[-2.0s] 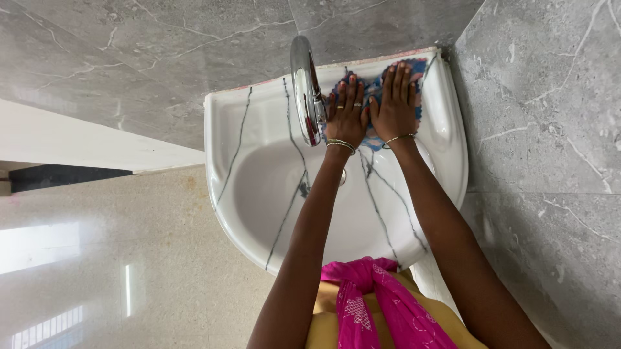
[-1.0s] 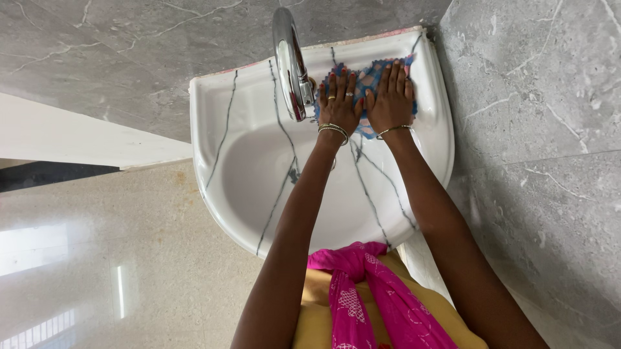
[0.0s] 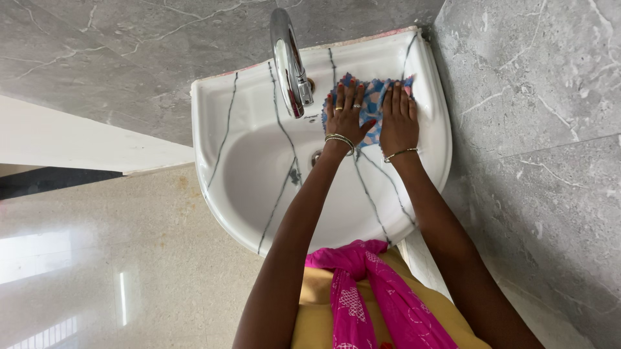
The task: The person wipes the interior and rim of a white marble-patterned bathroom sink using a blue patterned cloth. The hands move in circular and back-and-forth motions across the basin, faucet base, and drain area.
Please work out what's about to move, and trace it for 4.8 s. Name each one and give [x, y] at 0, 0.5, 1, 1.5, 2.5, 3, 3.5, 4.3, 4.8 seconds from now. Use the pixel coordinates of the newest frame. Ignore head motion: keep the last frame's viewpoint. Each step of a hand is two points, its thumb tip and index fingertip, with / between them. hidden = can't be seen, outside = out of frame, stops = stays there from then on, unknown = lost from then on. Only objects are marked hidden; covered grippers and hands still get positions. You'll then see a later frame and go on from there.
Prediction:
blue and pink patterned cloth: [370, 108] [377, 116] [386, 121] [408, 124] [414, 109] [413, 88] [409, 81] [411, 91] [417, 113]
left hand: [373, 122]/[359, 86] [385, 126]/[372, 91] [394, 127]/[386, 93] [408, 131]/[402, 97] [414, 107]/[403, 86] [416, 83]/[412, 58] [412, 74]/[409, 50] [410, 90]/[406, 63] [418, 115]/[414, 89]
right hand: [387, 117]/[391, 88] [400, 126]/[398, 104] [395, 141]/[408, 111] [409, 153]/[440, 121] [424, 102]/[450, 79] [425, 64]/[450, 44] [417, 59]/[442, 35] [420, 72]/[444, 43] [425, 107]/[449, 79]

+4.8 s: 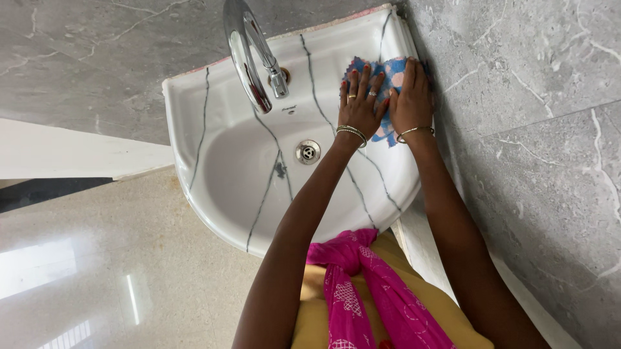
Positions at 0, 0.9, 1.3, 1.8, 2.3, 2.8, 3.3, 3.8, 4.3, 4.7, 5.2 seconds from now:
blue and pink patterned cloth: [385, 98] [396, 139] [397, 158] [395, 169] [390, 181] [386, 183] [385, 185] [381, 187] [372, 190] [362, 194] [348, 198]
left hand: [387, 100]/[381, 73] [397, 145]/[395, 116] [395, 162]/[392, 135] [394, 170]/[389, 151] [392, 186]/[390, 167] [390, 190]/[388, 171] [387, 192]/[382, 170] [383, 194]/[377, 169] [379, 194]/[365, 170] [367, 197]/[354, 172] [350, 203]/[336, 182]
right hand: [392, 91]/[413, 59] [397, 147]/[418, 117] [398, 166]/[413, 136] [393, 177]/[393, 151] [387, 189]/[386, 175] [382, 191]/[382, 177] [381, 196]/[381, 178] [377, 200]/[375, 189] [376, 213]/[372, 194] [362, 217]/[362, 205] [340, 227]/[343, 212]

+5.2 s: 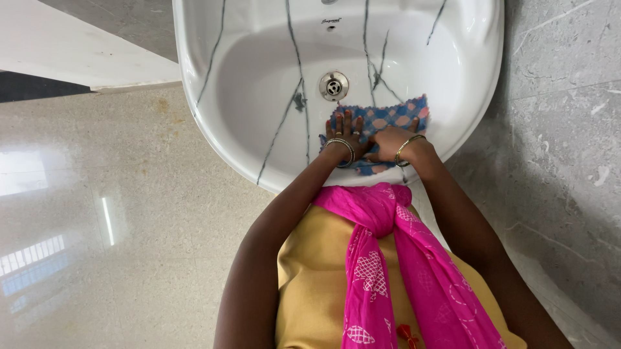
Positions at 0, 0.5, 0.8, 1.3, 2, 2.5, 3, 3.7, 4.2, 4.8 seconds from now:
blue and pink patterned cloth: [375, 134] [367, 137] [361, 138] [355, 137] [331, 138] [322, 133] [305, 131] [287, 118] [278, 105] [283, 99]
left hand: [375, 141]/[361, 117] [367, 144]/[351, 122] [364, 144]/[349, 119] [357, 143]/[341, 118] [328, 145]/[317, 120] [319, 138]/[308, 113] [302, 138]/[290, 111] [276, 123]/[270, 93] [266, 118]/[261, 85] [269, 117]/[269, 77]
right hand: [365, 162]/[367, 147] [361, 160]/[363, 153] [353, 159]/[353, 153] [348, 156]/[351, 150] [321, 156]/[322, 142] [312, 152]/[313, 139] [300, 152]/[301, 142] [280, 144]/[275, 123] [270, 133]/[266, 108] [268, 128]/[270, 97]

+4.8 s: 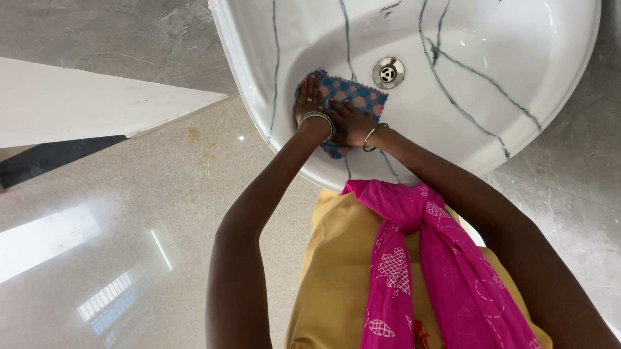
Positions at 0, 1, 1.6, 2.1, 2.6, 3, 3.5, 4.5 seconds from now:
blue and pink patterned cloth: [339, 110] [352, 103] [363, 110] [378, 115] [389, 117] [397, 121] [410, 118] [434, 94]
left hand: [326, 131]/[320, 90] [347, 125]/[335, 90] [363, 128]/[349, 99] [374, 139]/[360, 107] [385, 140]/[369, 113] [394, 141]/[377, 115] [408, 138]/[388, 113] [433, 117]/[422, 90]
right hand: [329, 142]/[325, 110] [352, 141]/[342, 104] [362, 143]/[355, 114] [378, 149]/[369, 120] [386, 150]/[380, 123] [397, 152]/[390, 125] [409, 150]/[403, 120] [440, 121]/[436, 89]

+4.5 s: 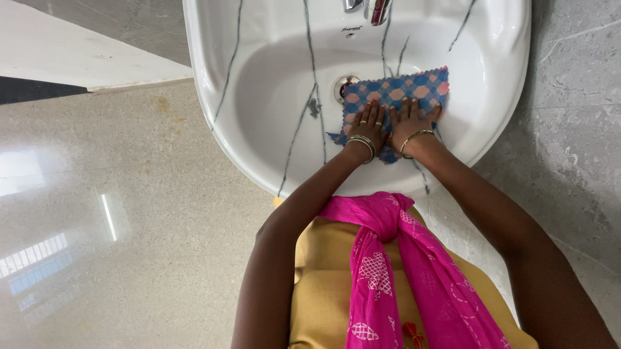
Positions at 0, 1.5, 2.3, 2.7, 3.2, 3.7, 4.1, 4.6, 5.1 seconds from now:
blue and pink patterned cloth: [391, 111] [395, 91] [385, 79] [383, 73] [391, 63] [382, 63] [366, 55] [355, 56] [336, 57]
left hand: [387, 133]/[381, 105] [396, 91]/[393, 56] [392, 80]/[381, 48] [386, 72]/[375, 41] [398, 68]/[394, 35] [383, 73]/[361, 42] [373, 72]/[339, 43] [366, 70]/[327, 44] [340, 62]/[299, 59]
right hand: [392, 137]/[393, 108] [404, 80]/[406, 54] [393, 73]/[391, 41] [392, 71]/[390, 37] [394, 62]/[413, 28] [385, 69]/[395, 36] [375, 71]/[372, 35] [370, 71]/[361, 37] [346, 77]/[332, 44]

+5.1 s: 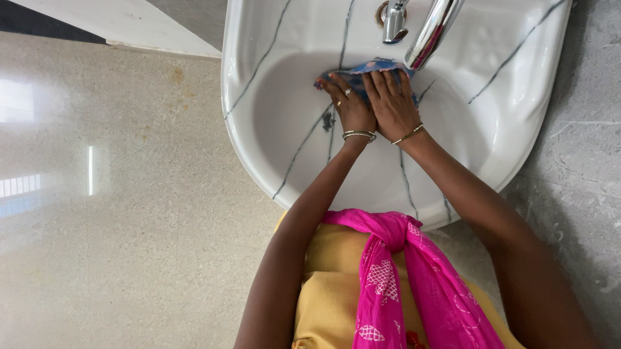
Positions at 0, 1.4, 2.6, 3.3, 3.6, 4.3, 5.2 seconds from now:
blue and pink patterned cloth: [367, 85] [333, 65] [315, 30] [313, 21] [318, 18] [315, 8] [271, 43]
left hand: [368, 91]/[331, 77] [334, 66]/[300, 41] [313, 18]/outside [309, 9]/outside [311, 5]/outside [310, 3]/outside [255, 62]/[226, 31]
right hand: [371, 107]/[368, 74] [343, 91]/[345, 44] [319, 38]/[319, 4] [311, 18]/outside [313, 9]/outside [312, 5]/outside [248, 46]/[259, 11]

